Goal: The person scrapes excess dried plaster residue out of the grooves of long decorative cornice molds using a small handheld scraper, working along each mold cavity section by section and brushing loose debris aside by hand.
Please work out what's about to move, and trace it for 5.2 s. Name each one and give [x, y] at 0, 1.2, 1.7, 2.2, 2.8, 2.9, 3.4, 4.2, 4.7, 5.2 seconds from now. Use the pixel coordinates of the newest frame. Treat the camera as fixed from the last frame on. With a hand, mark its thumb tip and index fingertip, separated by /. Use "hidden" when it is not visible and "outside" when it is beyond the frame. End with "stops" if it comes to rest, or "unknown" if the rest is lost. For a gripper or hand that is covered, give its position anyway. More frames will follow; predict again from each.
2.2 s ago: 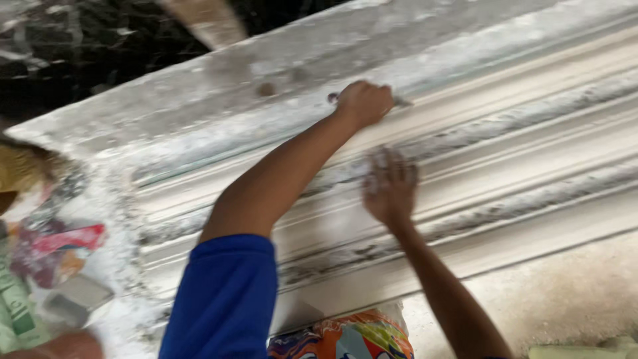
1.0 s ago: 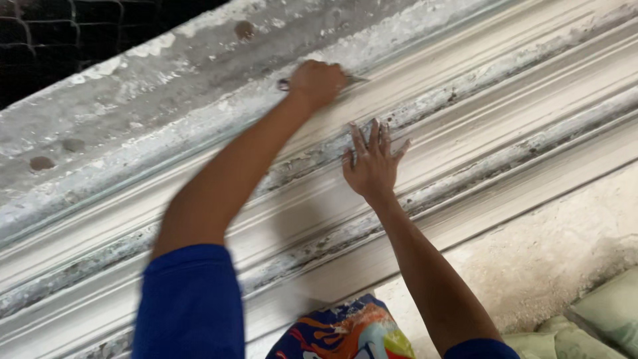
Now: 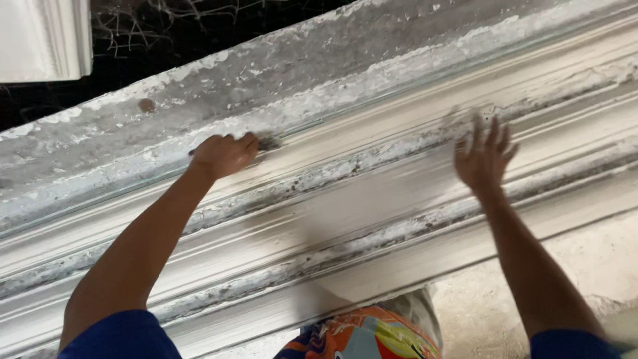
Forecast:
small metal scraper with purple handle: [251, 146] [490, 58] [454, 73] [619, 5] outside outside [549, 161] outside outside outside
left hand: [256, 153]/[255, 145] [489, 66]/[482, 65] [450, 79]/[449, 73] [630, 11]/[618, 20] outside outside [555, 169]/[553, 169] [636, 71]/[621, 55] [628, 55]/[614, 32] [628, 59]/[615, 35]
right hand: [457, 140]/[478, 115] [610, 81]/[620, 54] [603, 81]/[617, 55] [608, 80]/[618, 52] outside outside outside outside outside outside

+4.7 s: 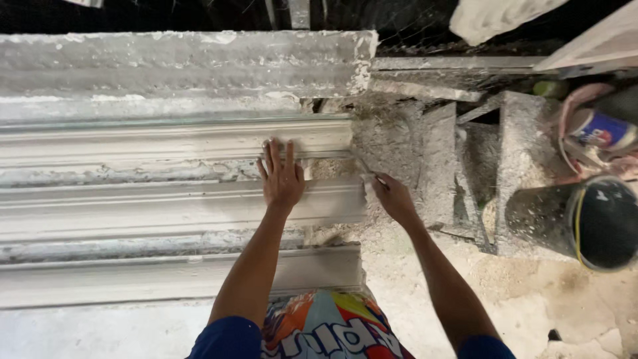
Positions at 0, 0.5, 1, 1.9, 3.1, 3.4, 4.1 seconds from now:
small metal scraper with purple handle: [370, 172] [377, 165] [389, 188] [389, 252] [374, 201] [376, 199] [369, 186]
right hand: [375, 183]/[376, 175] [379, 173]/[379, 168] [398, 201]/[397, 195] [388, 263]/[389, 253] [382, 215]/[381, 210] [382, 208]/[382, 200] [374, 194]/[372, 181]

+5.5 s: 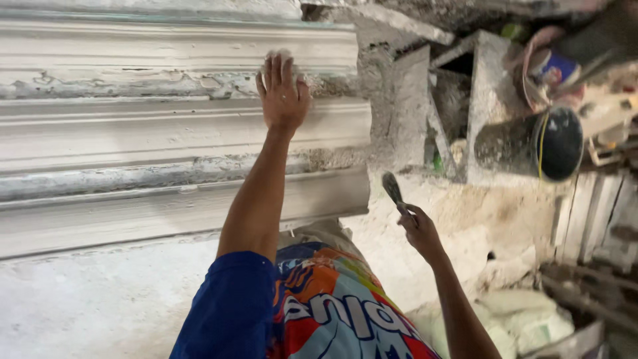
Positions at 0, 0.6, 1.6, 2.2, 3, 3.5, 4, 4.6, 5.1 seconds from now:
small metal scraper with purple handle: [397, 198] [386, 205] [396, 168] [291, 167] outside outside outside outside outside
left hand: [301, 81]/[291, 59] [317, 169]/[313, 147] [316, 161]/[310, 141] [197, 283]/[199, 269] outside outside outside outside outside
right hand: [404, 217]/[402, 206] [395, 221]/[394, 212] [392, 190]/[384, 182] [292, 189]/[295, 182] outside outside outside outside outside

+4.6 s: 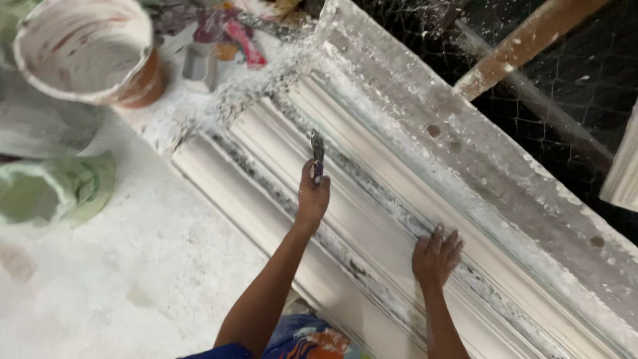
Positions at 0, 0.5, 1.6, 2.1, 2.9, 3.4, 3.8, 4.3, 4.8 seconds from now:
small metal scraper with purple handle: [318, 157] [331, 140] [312, 130] [308, 156] [312, 132] [345, 170] [320, 142] [408, 215] [470, 270]
left hand: [327, 175]/[313, 156] [351, 152]/[327, 139] [322, 136]/[306, 122] [305, 173]/[299, 161] [290, 135]/[305, 136] [323, 169]/[334, 173] [297, 141]/[313, 146] [390, 216]/[393, 217] [452, 269]/[456, 270]
right hand: [423, 236]/[442, 223] [430, 254]/[446, 241] [430, 258]/[445, 242] [427, 252]/[442, 238] [379, 288]/[401, 284] [376, 286]/[397, 284] [366, 288]/[392, 284] [362, 284]/[387, 278] outside

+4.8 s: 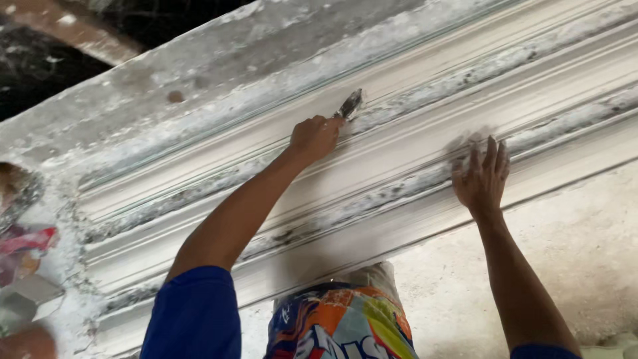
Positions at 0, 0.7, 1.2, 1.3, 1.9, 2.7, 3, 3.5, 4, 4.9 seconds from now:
small metal scraper with purple handle: [344, 111] [403, 80] [431, 75] [406, 87] [454, 67] [530, 39] [581, 20] [604, 11] outside outside
left hand: [334, 130]/[340, 123] [392, 96]/[398, 94] [416, 98]/[423, 88] [390, 111]/[400, 99] [445, 87]/[450, 82] [526, 59]/[527, 53] [573, 41]/[573, 36] [597, 36]/[599, 32] outside outside
right hand: [457, 162]/[475, 140] [455, 159]/[471, 135] [505, 161]/[517, 139] [555, 147]/[570, 131] outside outside outside outside outside outside

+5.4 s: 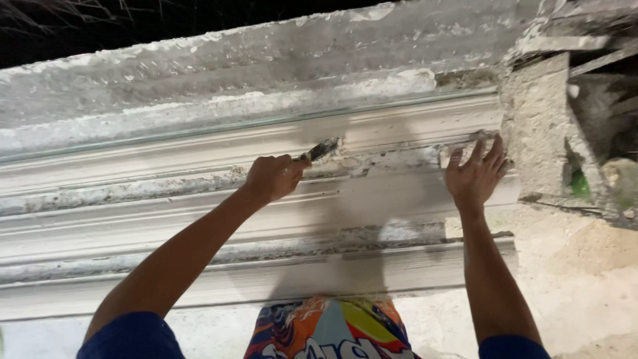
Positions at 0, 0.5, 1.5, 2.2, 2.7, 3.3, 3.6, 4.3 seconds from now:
small metal scraper with purple handle: [315, 153] [316, 153] [369, 149] [396, 143] [421, 139] [468, 136] [478, 133] [329, 171]
left hand: [302, 174]/[309, 168] [304, 172]/[314, 164] [347, 171]/[356, 162] [376, 161]/[387, 155] [400, 159]/[406, 155] [452, 155]/[450, 157] [472, 152]/[475, 151] [322, 197]/[327, 180]

